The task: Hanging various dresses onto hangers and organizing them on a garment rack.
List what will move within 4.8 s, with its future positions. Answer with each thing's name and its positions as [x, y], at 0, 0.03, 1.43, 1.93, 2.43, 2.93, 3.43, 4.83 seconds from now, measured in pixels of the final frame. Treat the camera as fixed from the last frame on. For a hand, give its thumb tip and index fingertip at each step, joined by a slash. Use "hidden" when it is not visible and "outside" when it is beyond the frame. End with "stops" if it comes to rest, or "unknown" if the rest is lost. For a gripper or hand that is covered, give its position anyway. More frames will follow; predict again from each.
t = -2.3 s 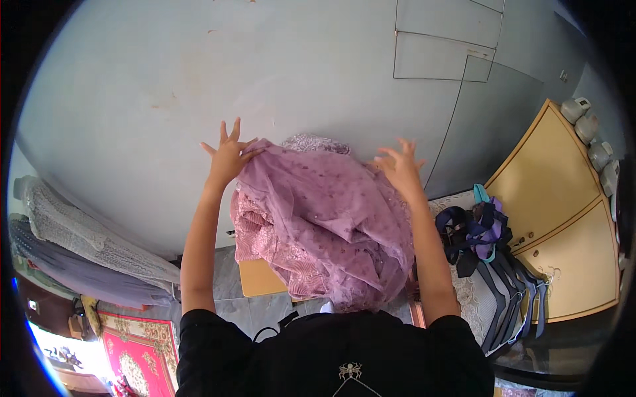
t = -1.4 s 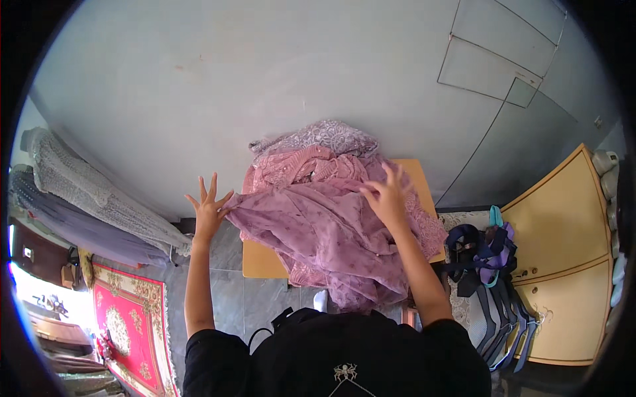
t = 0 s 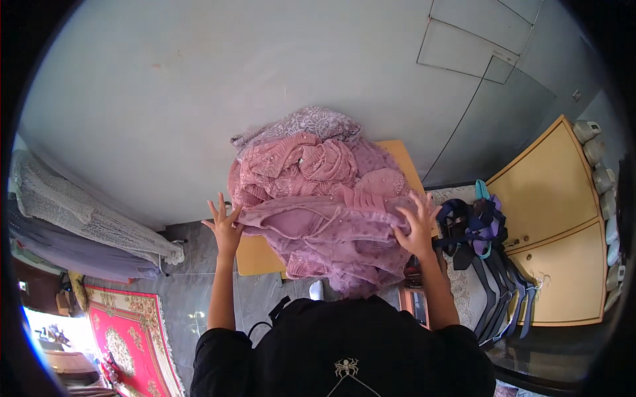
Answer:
mauve embroidered blouse: [333, 238] [333, 239] [397, 287] [359, 278] [347, 259] [327, 221] [320, 204] [316, 201]
left hand: [242, 224]/[242, 206] [242, 224]/[242, 207] [146, 180]/[142, 171] [160, 231]/[157, 220] [159, 193]/[158, 179] [212, 143]/[204, 140] [238, 146]/[231, 138] [298, 133]/[297, 130]
right hand: [397, 224]/[397, 217] [397, 222]/[397, 213] [575, 206]/[579, 205] [506, 172]/[509, 168] [489, 146]/[487, 138] [421, 114]/[429, 112] [376, 124]/[382, 120] [309, 133]/[310, 131]

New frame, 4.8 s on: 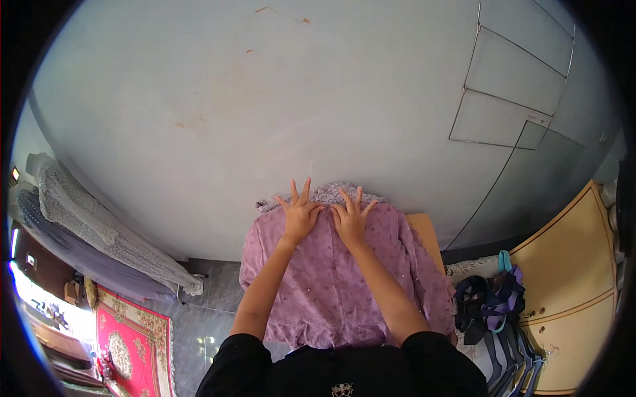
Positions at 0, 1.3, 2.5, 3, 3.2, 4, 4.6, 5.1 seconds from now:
left hand: [321, 208]/[321, 205] [328, 199]/[326, 201] [333, 201]/[331, 200] [333, 199]/[329, 199] [335, 200]/[330, 200] [326, 200]/[326, 198] stops

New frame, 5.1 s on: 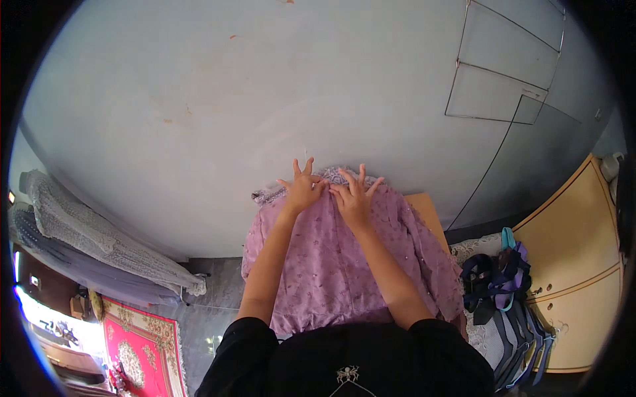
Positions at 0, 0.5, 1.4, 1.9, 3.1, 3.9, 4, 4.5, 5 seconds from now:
left hand: [324, 184]/[323, 185] [323, 181]/[319, 182] [321, 194]/[324, 187] [323, 192]/[323, 184] [319, 195]/[319, 194] [328, 193]/[329, 190] [327, 192]/[329, 190] [331, 184]/[332, 184] [332, 183]/[331, 182]
right hand: [332, 190]/[335, 189] [332, 189]/[334, 186] [335, 188]/[332, 184] [339, 196]/[341, 192] [327, 200]/[331, 204] [329, 200]/[331, 198] [330, 199]/[332, 197] [334, 194]/[335, 195] [336, 193]/[337, 193]

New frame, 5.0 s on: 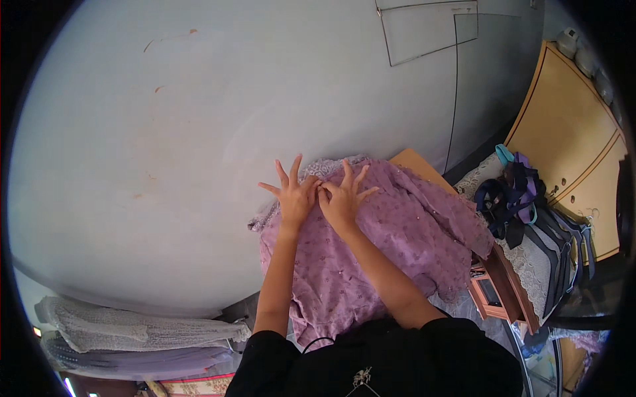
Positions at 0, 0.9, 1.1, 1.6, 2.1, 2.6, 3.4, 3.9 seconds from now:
left hand: [315, 181]/[314, 181] [316, 183]/[313, 185] [319, 181]/[316, 183] [324, 180]/[319, 181] [326, 179]/[321, 183] [320, 181]/[313, 184] [335, 190]/[327, 194] [324, 187]/[316, 189]
right hand: [323, 188]/[324, 188] [327, 190]/[329, 188] [327, 189]/[328, 188] [329, 195]/[330, 192] [334, 201]/[336, 201] [332, 202]/[333, 202] [346, 220]/[346, 220] [358, 247]/[360, 247]

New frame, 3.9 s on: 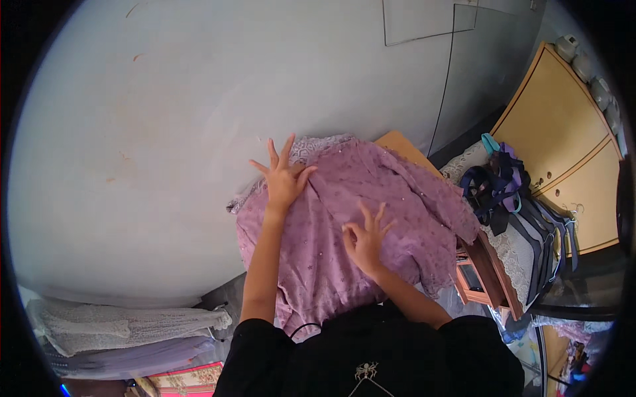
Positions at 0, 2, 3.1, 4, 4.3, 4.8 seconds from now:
mauve embroidered blouse: [336, 233] [338, 237] [351, 220] stops
black hanger with metal hook: [538, 244] [538, 244] [538, 244] [527, 244] [530, 245] [558, 240]
left hand: [309, 165]/[300, 168] [306, 183]/[300, 178] [499, 240]/[511, 226] [506, 238]/[512, 230] [509, 239]/[514, 231] [538, 235]/[543, 222]
right hand: [344, 229]/[346, 229] [332, 221]/[334, 222] [511, 257]/[521, 249] [518, 273]/[526, 269] [521, 274]/[528, 271] [550, 273]/[559, 266]

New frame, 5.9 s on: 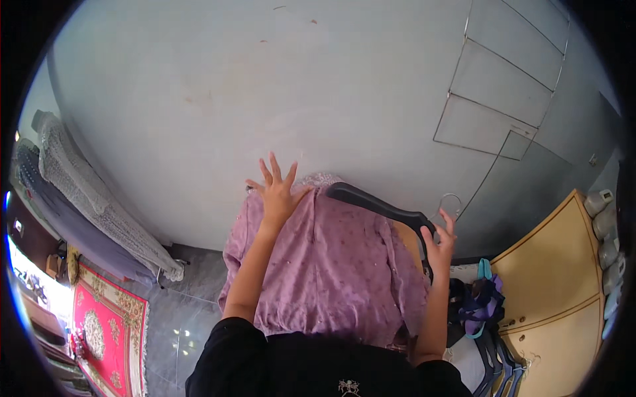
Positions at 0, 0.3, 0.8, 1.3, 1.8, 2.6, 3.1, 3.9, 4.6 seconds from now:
mauve embroidered blouse: [323, 268] [323, 268] [317, 267] [317, 272] [312, 273] [310, 262] [309, 259] [314, 264] [314, 264]
black hanger with metal hook: [418, 221] [422, 222] [416, 213] [381, 210] [315, 206] [296, 192] [290, 190] [284, 191] [282, 186]
left hand: [318, 192]/[303, 165] [324, 194]/[306, 179] [312, 204]/[301, 186] [288, 208]/[280, 189] [307, 211]/[299, 193] [269, 211]/[259, 195] [264, 210]/[257, 198] [261, 212]/[251, 205] [263, 210]/[252, 204]
right hand: [422, 230]/[427, 226] [426, 228]/[431, 226] [422, 219]/[423, 216] [384, 213]/[385, 210] [306, 208]/[310, 206] [297, 194]/[301, 191] [298, 191]/[301, 185] [358, 205]/[356, 200] [377, 220]/[377, 219]

